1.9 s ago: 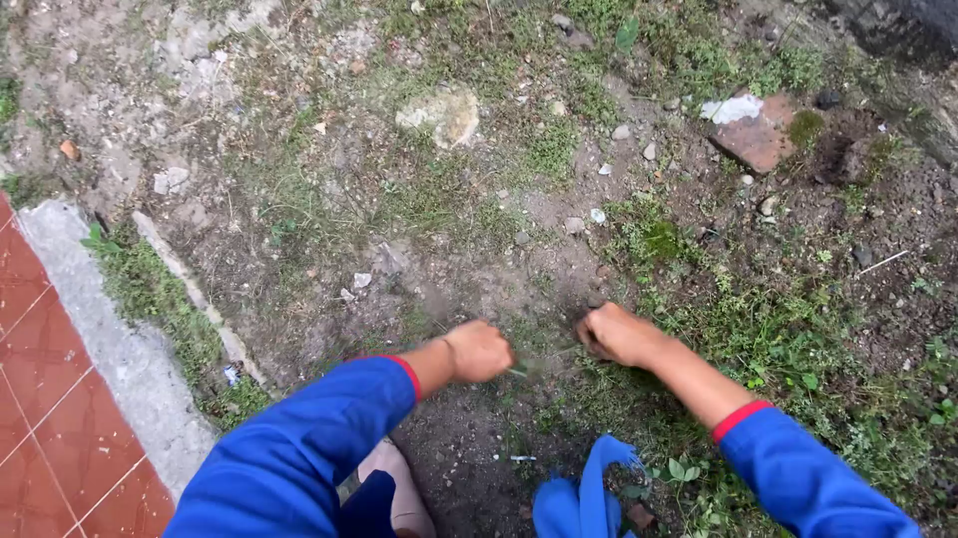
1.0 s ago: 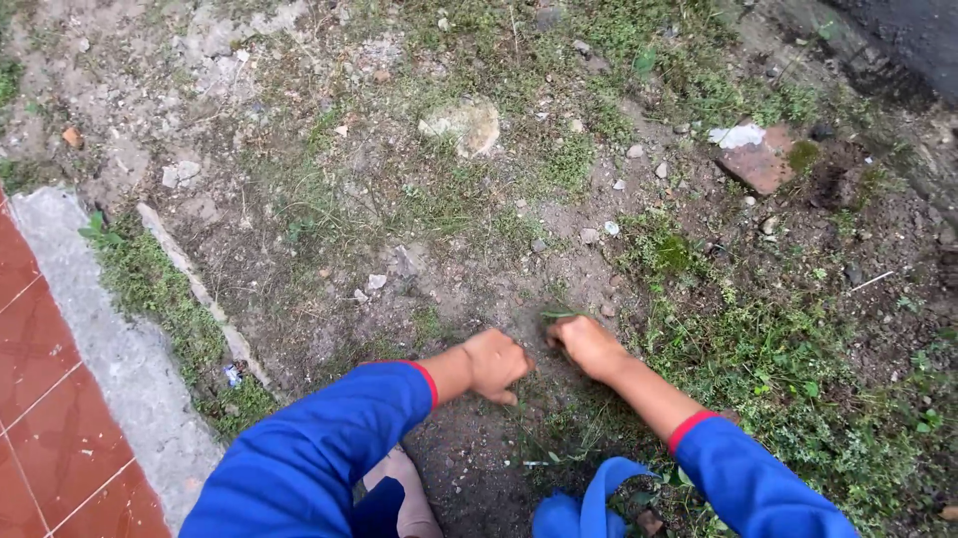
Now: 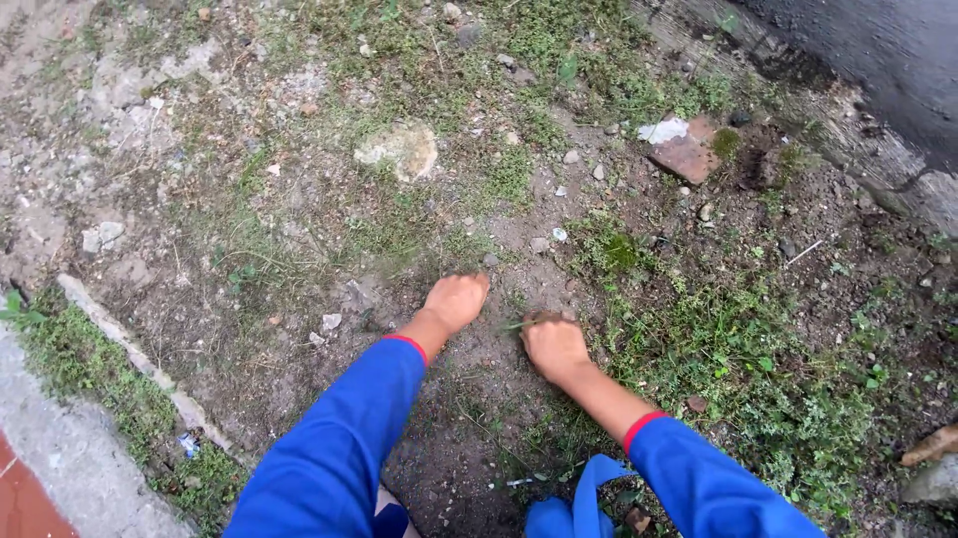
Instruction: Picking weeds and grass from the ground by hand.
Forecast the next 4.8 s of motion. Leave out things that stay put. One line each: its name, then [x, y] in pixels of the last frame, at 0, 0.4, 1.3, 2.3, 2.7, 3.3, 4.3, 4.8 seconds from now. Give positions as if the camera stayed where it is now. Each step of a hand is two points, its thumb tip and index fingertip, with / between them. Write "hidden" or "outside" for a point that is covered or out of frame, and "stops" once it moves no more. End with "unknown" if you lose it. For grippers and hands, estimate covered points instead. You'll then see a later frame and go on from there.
long green grass blade: [515, 327] [527, 318] [589, 337] [582, 373] [580, 387] [587, 384] [584, 387] hidden
left hand: [478, 290]/[476, 289] [517, 368]/[512, 365] [483, 264]/[466, 237] [526, 438]/[520, 404] [474, 272]/[463, 224] [443, 263]/[426, 271] [532, 362]/[531, 332] [474, 245]/[479, 232]
right hand: [527, 337]/[538, 333] [529, 330]/[548, 301] [576, 312]/[571, 306] [530, 341]/[524, 333] [562, 372]/[562, 369] [571, 361]/[572, 359] [547, 318]/[541, 279] [605, 257]/[599, 224]

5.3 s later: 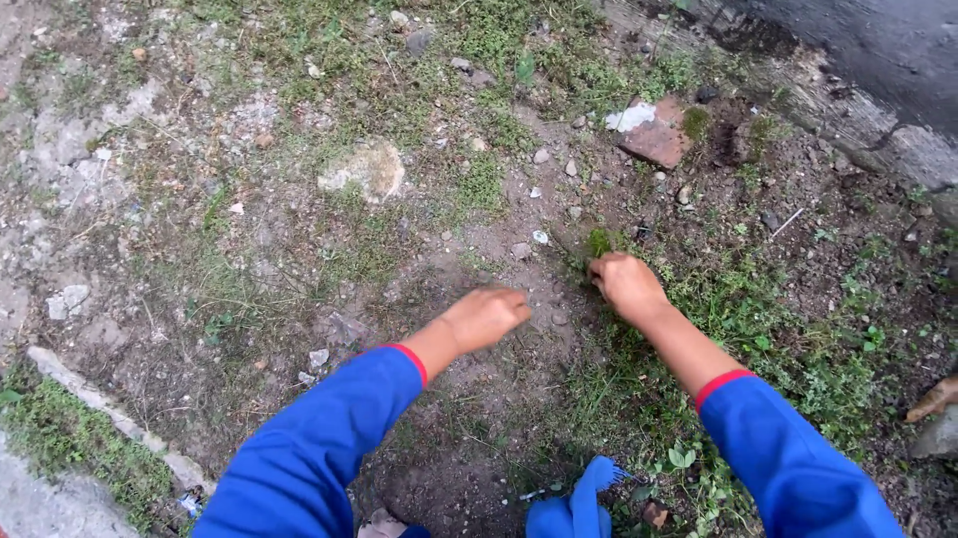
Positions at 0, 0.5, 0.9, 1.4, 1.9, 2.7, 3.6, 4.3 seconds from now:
bunch of leafy green weeds: [721, 306] [721, 306] [721, 306] [721, 306] [689, 374] [692, 395] [752, 448] [750, 465]
left hand: [507, 319]/[517, 315] [589, 279]/[605, 243] [583, 268]/[592, 265] [627, 380]/[627, 327] [616, 386]/[627, 373] [696, 421]/[730, 325] [683, 507]/[725, 499] [689, 448]/[699, 441]
right hand: [597, 279]/[596, 272] [612, 361]/[610, 346] [616, 297]/[628, 255] [615, 287]/[607, 283] [732, 391]/[714, 368] [709, 386]/[699, 374] [764, 428]/[787, 381] [775, 404]/[780, 355]

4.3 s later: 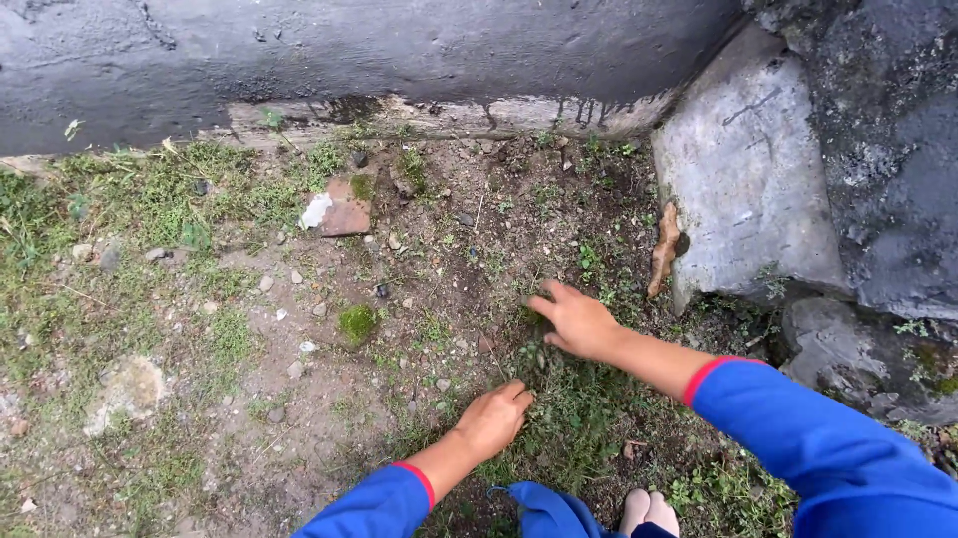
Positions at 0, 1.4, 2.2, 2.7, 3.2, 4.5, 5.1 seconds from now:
bunch of leafy green weeds: [569, 396] [580, 444] [577, 442] [571, 443] [584, 433] [584, 434] [548, 424]
left hand: [519, 415]/[524, 404] [556, 478]/[570, 451] [574, 434]/[576, 381] [566, 438]/[575, 400] [586, 429]/[588, 377] [571, 440]/[574, 402] [450, 372]/[439, 327]
right hand: [548, 339]/[528, 300] [603, 266]/[589, 250] [599, 352]/[589, 333] [615, 320]/[601, 316] [623, 396]/[618, 379] [609, 426]/[591, 375] [521, 361]/[506, 330]

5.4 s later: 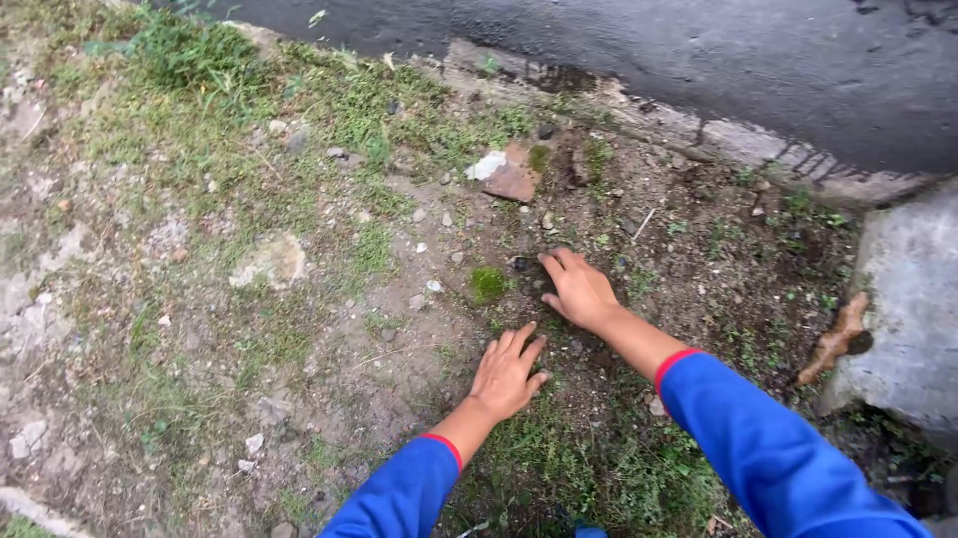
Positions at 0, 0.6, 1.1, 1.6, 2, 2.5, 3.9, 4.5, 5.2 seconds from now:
left hand: [544, 379]/[542, 336] [505, 335]/[477, 313] [487, 319]/[485, 325] [549, 375]/[520, 358] [540, 371]/[512, 358] [537, 371]/[512, 354] [533, 450]/[527, 420] [309, 449]/[315, 401] [324, 390]/[282, 396]
right hand: [545, 301]/[543, 260] [560, 283]/[561, 284] [564, 245]/[600, 215] [590, 224]/[618, 206] [595, 188]/[615, 179] [607, 244]/[604, 225] [568, 339]/[576, 322] [546, 402]/[526, 365] [555, 401]/[549, 370]

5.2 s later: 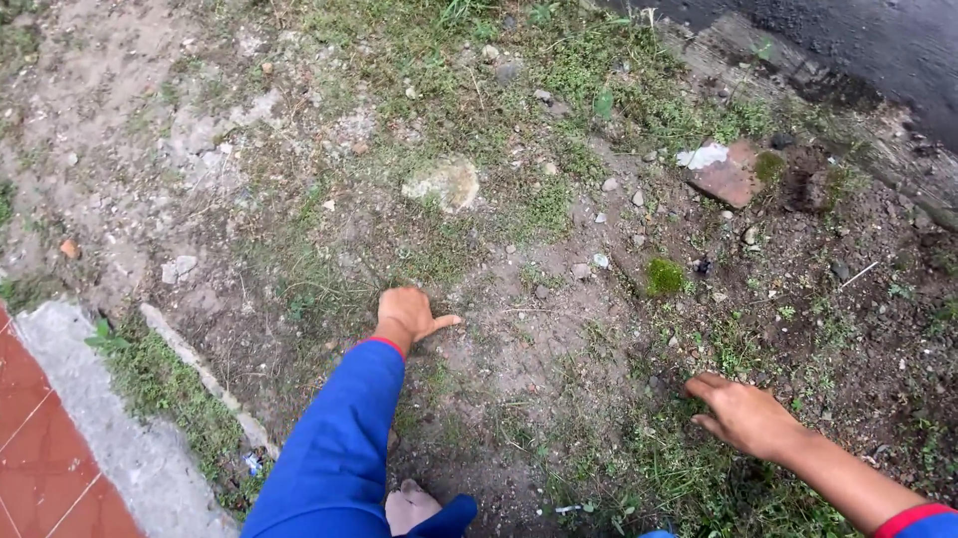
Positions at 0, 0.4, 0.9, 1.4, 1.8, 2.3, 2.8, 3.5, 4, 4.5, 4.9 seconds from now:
left hand: [461, 322]/[413, 314] [441, 311]/[434, 318] [536, 353]/[533, 354] [491, 290]/[481, 255] [459, 275]/[434, 265] [450, 278]/[442, 281] [538, 339]/[535, 330] [468, 258]/[448, 237] [450, 248]/[444, 256] [468, 286]/[468, 293] [516, 368]/[511, 362]
right hand: [696, 416]/[691, 382] [697, 439]/[689, 404] [682, 441]/[675, 404] [685, 436]/[676, 399] [692, 444]/[688, 410] [698, 450]/[696, 422] [696, 453]/[691, 426] [698, 453]/[695, 430] [647, 371]/[650, 354] [530, 287]/[532, 267] [510, 268]/[498, 227]

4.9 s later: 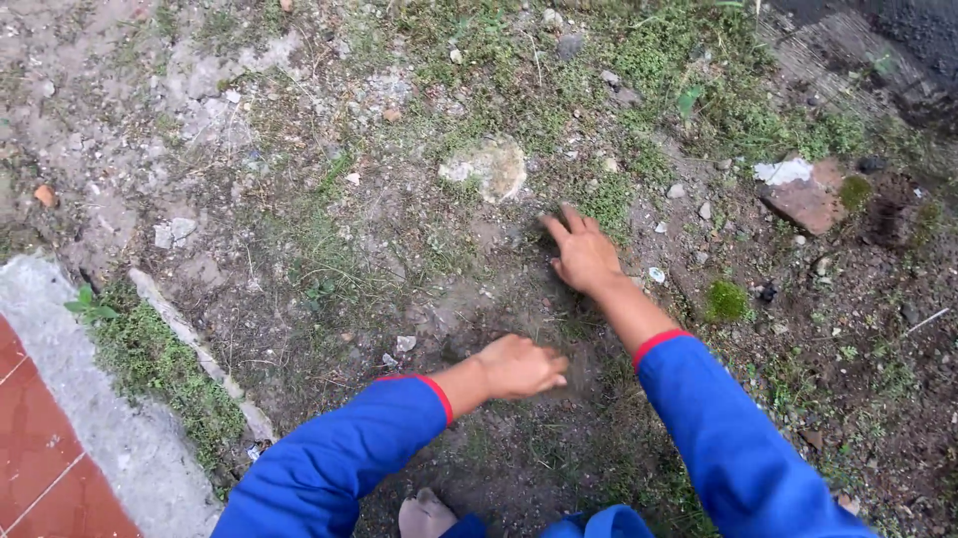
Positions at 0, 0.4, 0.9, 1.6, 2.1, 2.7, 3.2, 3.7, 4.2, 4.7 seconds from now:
left hand: [560, 378]/[550, 367] [548, 323]/[543, 299] [606, 248]/[588, 220] [613, 226]/[617, 222] [623, 237]/[626, 232] [603, 236]/[611, 224] [599, 239]/[598, 237] [604, 245]/[588, 241] [681, 214]/[665, 209] [712, 165]/[728, 121]
right hand: [555, 263]/[547, 216] [568, 246]/[558, 240] [602, 324]/[600, 318] [660, 332]/[659, 323] [672, 296]/[673, 288] [674, 240]/[654, 228] [643, 191]/[632, 152] [657, 196]/[653, 191] [726, 268]/[718, 256] [743, 185]/[760, 125]

